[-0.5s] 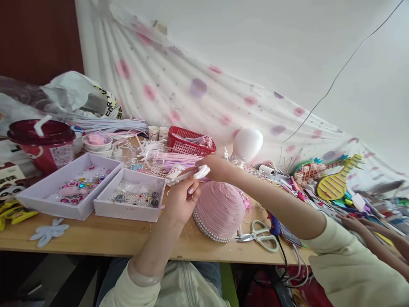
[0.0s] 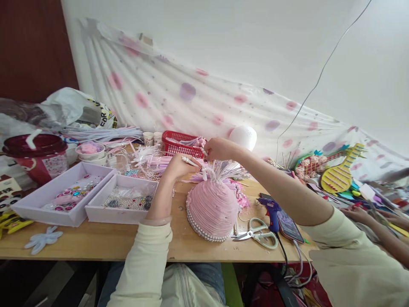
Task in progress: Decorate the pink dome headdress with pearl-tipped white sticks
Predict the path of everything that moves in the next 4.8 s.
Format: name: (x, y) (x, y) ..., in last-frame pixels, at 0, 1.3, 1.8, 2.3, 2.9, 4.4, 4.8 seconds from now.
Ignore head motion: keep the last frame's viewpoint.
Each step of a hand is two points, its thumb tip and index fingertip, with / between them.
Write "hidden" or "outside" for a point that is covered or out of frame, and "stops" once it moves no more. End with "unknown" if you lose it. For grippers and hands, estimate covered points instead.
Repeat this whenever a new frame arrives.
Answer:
pearl-tipped white stick: (191, 163) (203, 166) stops
thin wooden stick: (237, 224) hidden (243, 222) (314, 231) (248, 196) (244, 198) (247, 200)
left hand: (201, 171)/(201, 166) (209, 177)/(210, 171) stops
right hand: (209, 157)/(210, 159) (254, 199)/(252, 200) (245, 212)/(236, 211) (322, 230)/(316, 247) (231, 181)/(227, 191) (236, 183)/(234, 197) (237, 186)/(234, 200)

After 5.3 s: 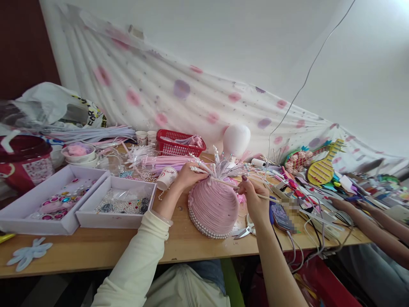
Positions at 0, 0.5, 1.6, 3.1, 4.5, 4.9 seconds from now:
thin wooden stick: (244, 190) (246, 188) (247, 195) (255, 193) (242, 186) (243, 180)
right hand: (242, 178)/(238, 193) (237, 174)/(237, 193) (230, 183)/(230, 198) (241, 181)/(235, 191) (230, 171)/(230, 188) (234, 164)/(230, 181)

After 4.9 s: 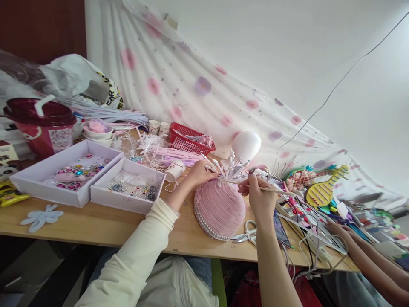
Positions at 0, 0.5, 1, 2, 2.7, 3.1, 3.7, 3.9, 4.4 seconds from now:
thin wooden stick: (254, 187) (254, 188) (253, 191) (251, 182) (247, 181) (257, 203) (261, 191) (257, 192) (252, 194)
right hand: (249, 170)/(241, 186) (245, 174)/(242, 187) (246, 176)/(241, 188) (248, 180)/(244, 184) (244, 178)/(245, 187) (258, 182)/(261, 194) (261, 188)/(253, 190) (254, 187)/(247, 189) (250, 190)/(245, 194)

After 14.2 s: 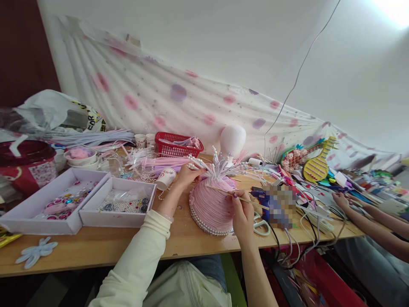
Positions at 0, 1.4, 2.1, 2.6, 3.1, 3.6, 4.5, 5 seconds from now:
thin wooden stick: (238, 197) (244, 194) (239, 197) (239, 198) (242, 201) (243, 190) (249, 196) (234, 206)
right hand: (234, 194)/(229, 198) (240, 190)/(236, 195) (229, 189)/(228, 200) (230, 184)/(228, 195) (227, 191)/(233, 201) (226, 185)/(229, 190) (242, 189)/(230, 192) (232, 205)/(221, 203)

